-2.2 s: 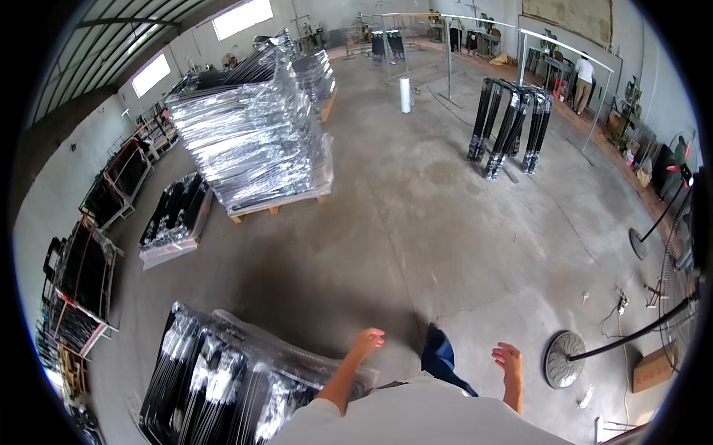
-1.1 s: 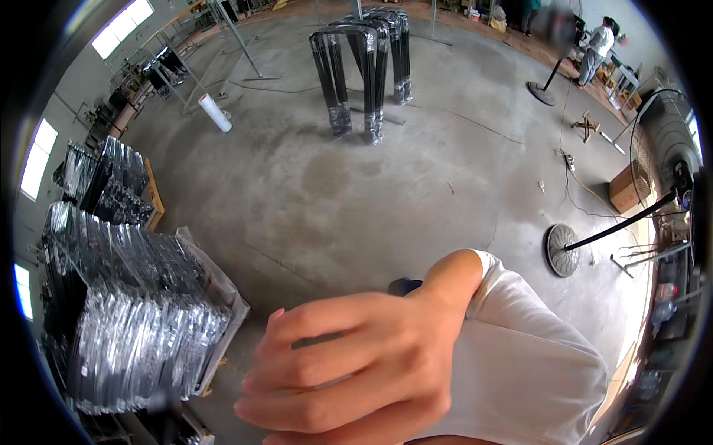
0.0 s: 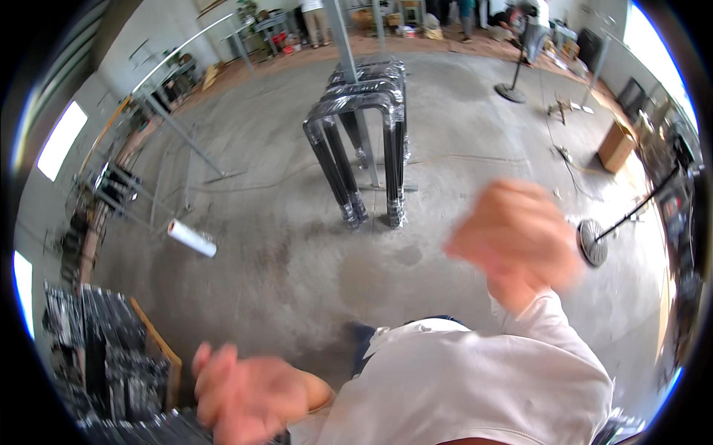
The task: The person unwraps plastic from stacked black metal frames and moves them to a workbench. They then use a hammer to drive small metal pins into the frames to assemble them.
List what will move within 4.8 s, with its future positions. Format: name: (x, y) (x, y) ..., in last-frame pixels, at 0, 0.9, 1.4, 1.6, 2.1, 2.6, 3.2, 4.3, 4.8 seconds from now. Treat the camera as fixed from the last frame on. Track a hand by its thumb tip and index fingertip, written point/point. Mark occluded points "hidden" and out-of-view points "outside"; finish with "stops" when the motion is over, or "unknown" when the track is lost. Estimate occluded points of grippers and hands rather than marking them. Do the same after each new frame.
left hand: (255, 393)/(232, 374) (319, 175)/(321, 167) (334, 104)/(329, 94) (336, 113)/(331, 106) (337, 114)/(333, 107) (339, 115)/(336, 110) (338, 114)/(336, 109) (385, 104)/(370, 91) (385, 101)/(373, 93)
right hand: (477, 263)/(465, 243) (385, 161)/(391, 149) (355, 110)/(359, 99) (357, 111)/(360, 99) (358, 113)/(360, 102) (364, 112)/(364, 104) (366, 113)/(366, 104) (431, 123)/(423, 121) (438, 102)/(432, 103)

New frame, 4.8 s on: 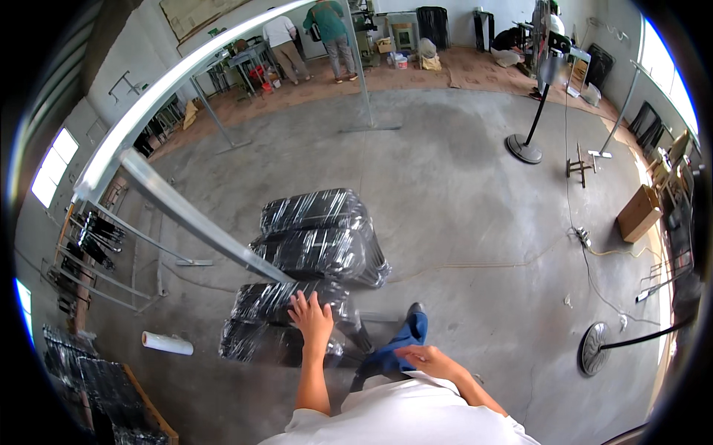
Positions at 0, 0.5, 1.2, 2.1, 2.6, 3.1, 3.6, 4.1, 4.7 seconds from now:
left hand: (330, 307)/(311, 290) (353, 213)/(337, 199) (359, 265)/(341, 255) outside outside outside outside outside (134, 443)/(132, 439)
right hand: (407, 356)/(398, 350) (419, 252)/(411, 250) (386, 252)/(380, 259) (302, 411)/(304, 415) (225, 433)/(229, 437) outside outside outside (137, 438)/(139, 439)

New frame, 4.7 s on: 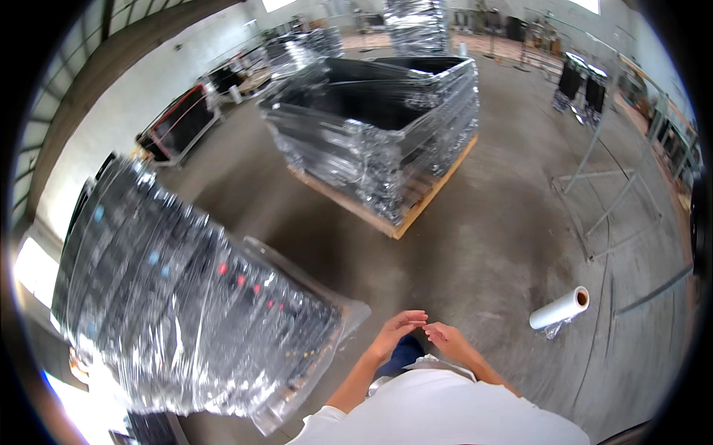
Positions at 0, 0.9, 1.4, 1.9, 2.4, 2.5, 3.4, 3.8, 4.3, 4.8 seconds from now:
left hand: (414, 327)/(423, 315) (398, 182)/(401, 179) (446, 123)/(450, 115) (451, 84)/(453, 77) (439, 88)/(429, 84) (438, 84)/(429, 86) (432, 83)/(431, 93) (431, 83)/(430, 91) (430, 79)/(427, 85) (445, 92)/(442, 96)
right hand: (431, 334)/(427, 328) (398, 171)/(396, 162) (441, 112)/(439, 104) (475, 119)/(474, 118) (462, 107)/(459, 104) (461, 101)/(457, 97) (440, 79)/(441, 82) (439, 80)/(443, 85) (435, 70)/(435, 72) (432, 78)/(430, 75)

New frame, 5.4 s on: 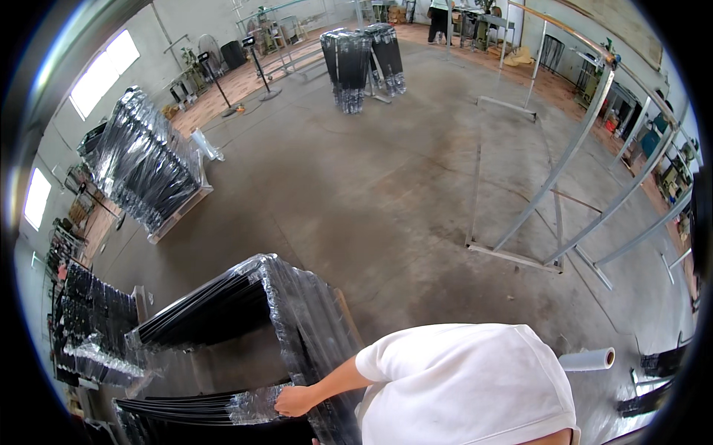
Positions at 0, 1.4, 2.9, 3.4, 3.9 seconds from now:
left hand: (328, 405)/(328, 405) (318, 418)/(323, 417) (318, 432)/(322, 430) (314, 429)/(321, 428) (311, 431)/(306, 434)
right hand: (283, 414)/(287, 408) (283, 410)/(289, 406) (295, 403)/(297, 401) (287, 406)/(299, 397) (291, 397)/(306, 392)

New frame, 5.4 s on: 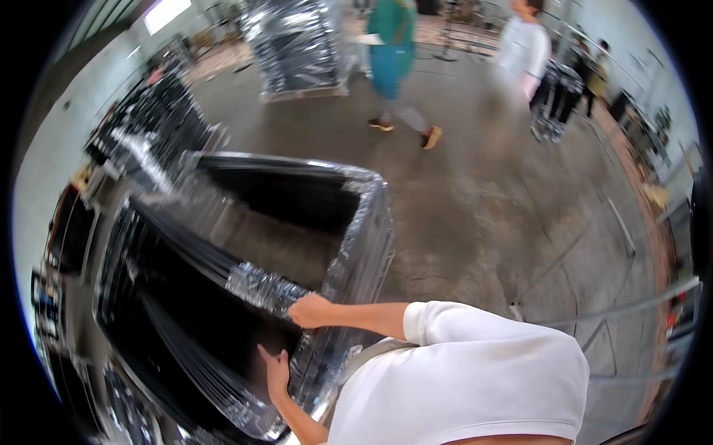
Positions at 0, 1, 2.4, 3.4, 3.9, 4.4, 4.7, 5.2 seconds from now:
left hand: (283, 353)/(257, 346) (284, 353)/(258, 343) (492, 370)/(499, 356) (578, 439)/(578, 438) outside unknown
right hand: (296, 318)/(303, 318) (296, 318)/(303, 316) (486, 389)/(482, 380) outside unknown

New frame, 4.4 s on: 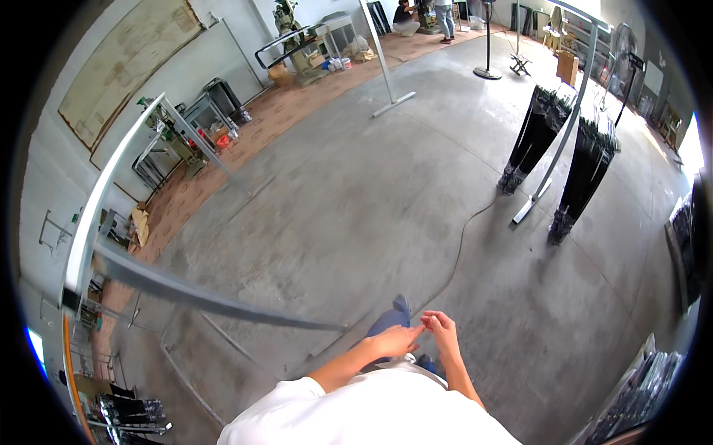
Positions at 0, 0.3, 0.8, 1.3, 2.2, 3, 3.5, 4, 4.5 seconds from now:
left hand: (417, 346)/(422, 326) (412, 269)/(418, 252) (370, 173)/(376, 163) (350, 95)/(352, 92) (289, 24)/(289, 21) (300, 62)/(300, 63) (306, 55)/(306, 55) (302, 51)/(303, 52) (312, 33)/(314, 33)
right hand: (431, 315)/(423, 312) (420, 238)/(414, 238) (370, 145)/(365, 147) (341, 81)/(337, 84) (309, 15)/(308, 14) (315, 41)/(314, 43) (322, 49)/(320, 51) (326, 39)/(325, 40) (318, 37)/(317, 38)

